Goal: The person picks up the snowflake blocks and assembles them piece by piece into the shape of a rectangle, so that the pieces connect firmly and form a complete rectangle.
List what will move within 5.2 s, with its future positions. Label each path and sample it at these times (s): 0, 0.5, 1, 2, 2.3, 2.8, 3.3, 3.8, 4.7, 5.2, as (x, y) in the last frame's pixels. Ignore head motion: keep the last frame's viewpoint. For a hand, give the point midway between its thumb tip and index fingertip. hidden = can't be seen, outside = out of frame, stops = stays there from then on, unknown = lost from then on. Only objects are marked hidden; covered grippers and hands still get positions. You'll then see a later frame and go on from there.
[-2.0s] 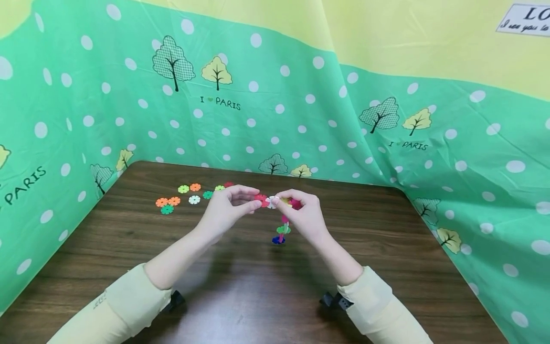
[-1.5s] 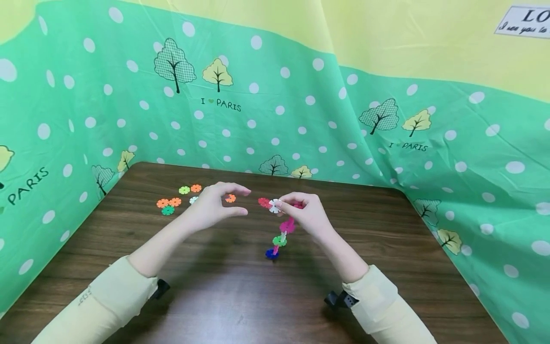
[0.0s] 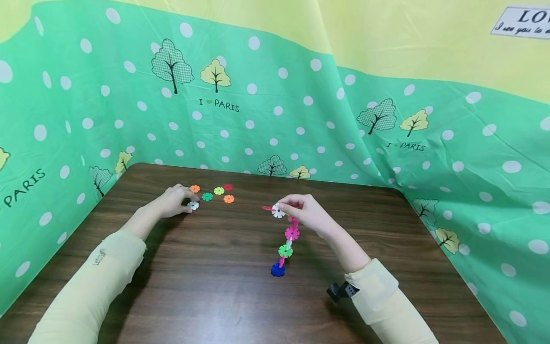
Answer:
multicolored snowflake block assembly: (292, 234) (294, 232) (293, 232) (292, 230) (292, 230) (290, 232) (290, 231) (288, 234) (280, 238) (271, 244)
white snowflake block: (193, 204) (192, 206) (203, 199) (230, 193) (241, 200) (250, 205) (254, 207) (256, 204) (270, 199) (281, 205)
left hand: (202, 206) (203, 209) (214, 201) (242, 194) (253, 199) (262, 203) (267, 206) (269, 203) (244, 195) (211, 196)
right hand: (285, 208) (282, 212) (281, 212) (281, 211) (281, 211) (279, 212) (278, 212) (278, 211) (290, 211) (294, 222)

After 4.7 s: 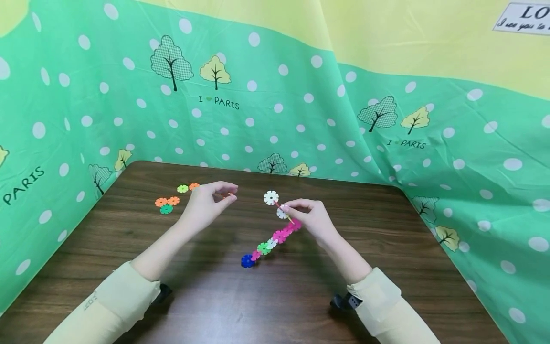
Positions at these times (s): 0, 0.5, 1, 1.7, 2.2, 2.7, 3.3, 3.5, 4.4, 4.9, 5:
multicolored snowflake block assembly: (280, 236) (272, 242) (270, 247) (268, 252) (268, 252) (268, 251) (267, 251) (267, 247) stops
white snowflake block: (271, 198) (281, 203) (286, 211) (287, 217) (287, 216) (286, 216) stops
green snowflake block: (166, 209) (166, 209) (166, 209) (166, 209) (166, 211) (170, 210) (185, 204) (196, 202) (242, 205) (254, 211) (256, 211)
left hand: (245, 194) (211, 194) (189, 195) (175, 208) (175, 213) (177, 212) (196, 204) (205, 201) (249, 202) (262, 207) (264, 208)
right hand: (291, 209) (295, 220) (298, 218) (295, 224) (295, 223) (294, 224) (293, 222) (294, 220) (294, 216) stops

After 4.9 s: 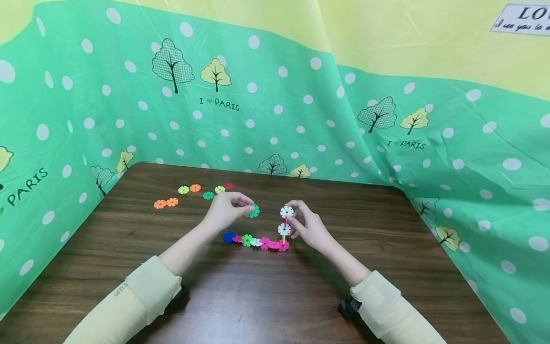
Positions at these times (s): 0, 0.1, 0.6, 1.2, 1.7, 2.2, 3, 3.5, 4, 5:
green snowflake block: (253, 210) (256, 211) (267, 211) (273, 212) (274, 217) (275, 218) stops
left hand: (262, 208) (264, 208) (276, 208) (280, 209) (280, 213) (281, 214) (265, 213) (234, 206) (204, 200) (177, 204)

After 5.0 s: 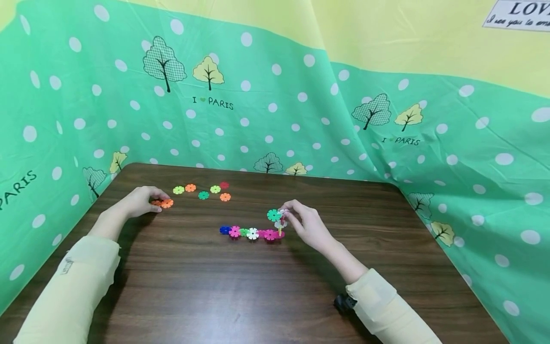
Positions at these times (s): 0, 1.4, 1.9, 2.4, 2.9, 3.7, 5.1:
orange snowflake block: (167, 204) (173, 200) (189, 192) (214, 192) (233, 200) (256, 211) (265, 213)
left hand: (172, 205) (180, 200) (197, 190) (222, 192) (240, 201) (263, 214) (273, 215)

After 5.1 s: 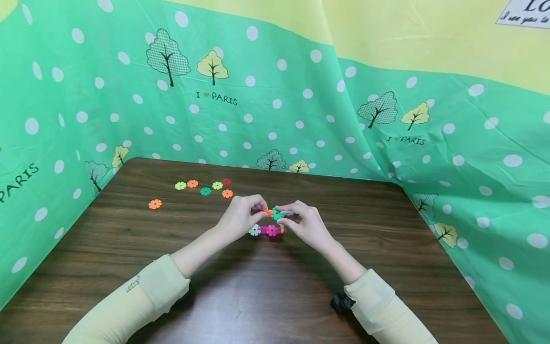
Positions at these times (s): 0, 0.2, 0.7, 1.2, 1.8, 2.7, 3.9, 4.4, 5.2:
orange snowflake block: (155, 204) (155, 204) (155, 204) (155, 204) (155, 204) (155, 204) (154, 202) (168, 195) (205, 190)
left hand: (276, 214) (275, 213) (262, 211) (229, 205) (189, 202) (169, 203) (165, 208) (180, 197) (216, 189)

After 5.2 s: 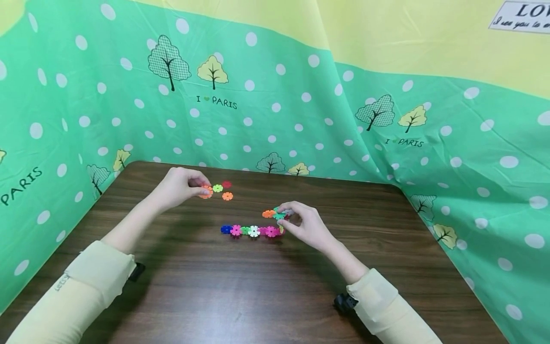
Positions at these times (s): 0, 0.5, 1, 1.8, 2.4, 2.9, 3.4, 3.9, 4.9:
orange snowflake block: (205, 191) (224, 200) (241, 207) (257, 213) (260, 214) (261, 215) (263, 216) stops
left hand: (216, 191) (233, 198) (250, 204) (265, 211) (268, 211) (269, 211) (271, 214) (271, 216) (235, 194)

